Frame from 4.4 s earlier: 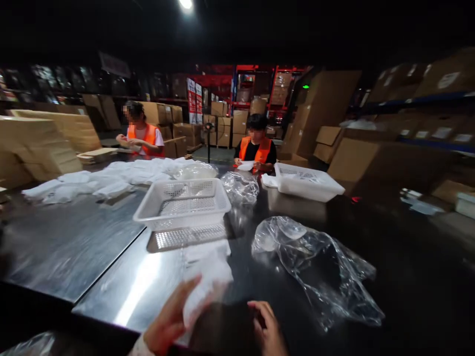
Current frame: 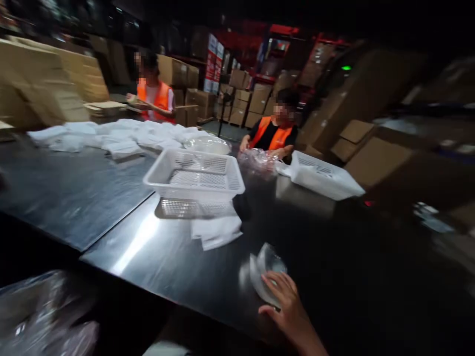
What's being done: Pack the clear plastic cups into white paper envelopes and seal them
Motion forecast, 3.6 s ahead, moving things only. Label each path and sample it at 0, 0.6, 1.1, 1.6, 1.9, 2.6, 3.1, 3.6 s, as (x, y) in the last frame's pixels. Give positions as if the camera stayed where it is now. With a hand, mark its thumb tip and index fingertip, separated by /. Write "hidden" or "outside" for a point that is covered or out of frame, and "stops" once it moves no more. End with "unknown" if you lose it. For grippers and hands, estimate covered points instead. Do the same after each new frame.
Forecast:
clear plastic cup: (267, 274) (264, 285) (269, 279) (269, 276) (266, 290) (270, 282) (265, 290) (252, 299)
white paper envelope: (218, 230) (221, 232) (232, 222) (221, 242) (218, 241) (229, 254) (229, 254) (229, 265)
right hand: (261, 303)/(258, 276) (246, 274)/(241, 257) (265, 293)/(256, 271) (270, 282)/(265, 274) (255, 330)/(254, 288) (281, 302)/(267, 297) (263, 309)/(261, 290) (268, 329)/(259, 324)

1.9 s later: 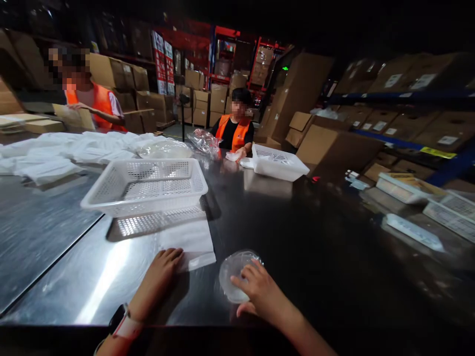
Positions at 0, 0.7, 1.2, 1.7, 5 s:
clear plastic cup: (240, 276) (243, 267) (239, 276) (224, 288) hidden
white paper envelope: (189, 245) (202, 254) (201, 255) (202, 264) (225, 272)
left hand: (173, 266)/(186, 255) (217, 282)/(221, 272) (190, 282)/(206, 259) (196, 293)/(218, 260) (213, 292)/(204, 266)
right hand: (234, 315)/(229, 278) (254, 281)/(241, 282) (238, 294)/(235, 278) (240, 310)/(233, 309) (214, 307)/(202, 311)

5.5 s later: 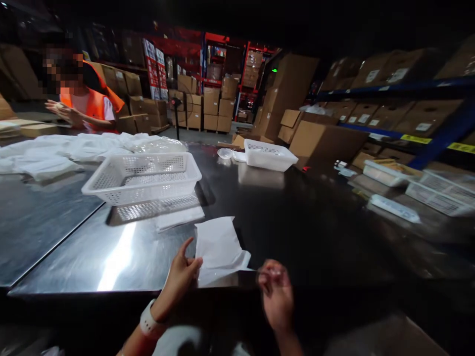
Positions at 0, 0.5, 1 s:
left hand: (207, 254)/(192, 238) (183, 251)/(210, 236) (199, 271)/(211, 265)
right hand: (283, 277)/(274, 280) (322, 306)/(320, 291) (241, 269)/(234, 267)

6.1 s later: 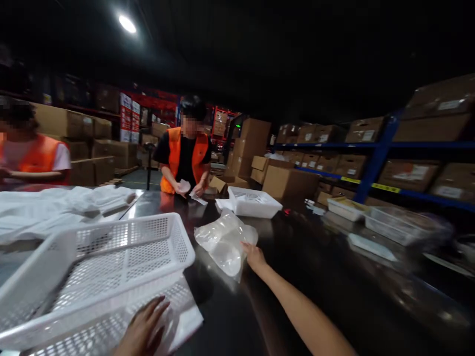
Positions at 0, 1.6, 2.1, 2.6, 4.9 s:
clear plastic bag of cups: (225, 242) (255, 278) (278, 278) (260, 261) hidden
left hand: (161, 328)/(175, 311) (273, 277)/(266, 288) (262, 277)/(239, 249) (244, 263)/(241, 253) unknown
right hand: (244, 254)/(238, 247) (268, 265)/(270, 257) unknown

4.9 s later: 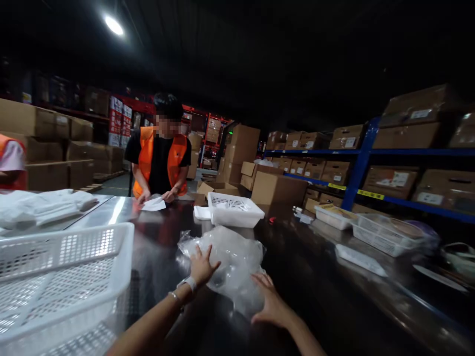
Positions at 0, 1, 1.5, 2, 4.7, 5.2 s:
pile of clear plastic cups: (229, 265) (223, 257) stops
clear plastic cup: hidden (212, 318) outside hidden hidden hidden
right hand: (251, 324)/(248, 274) (222, 339)/(211, 348) outside unknown

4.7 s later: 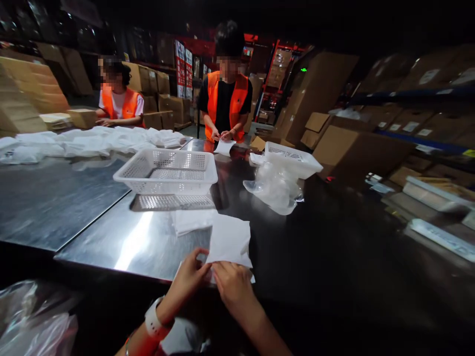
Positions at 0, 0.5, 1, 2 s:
white paper envelope: (230, 247) (232, 249) (234, 251) (229, 261)
left hand: (214, 260)/(211, 256) (216, 259)/(208, 242) (220, 264)/(209, 242) (197, 267)/(207, 252)
right hand: (218, 269)/(211, 269) (215, 267)/(208, 273) (256, 287)/(253, 288) (322, 336)/(325, 326)

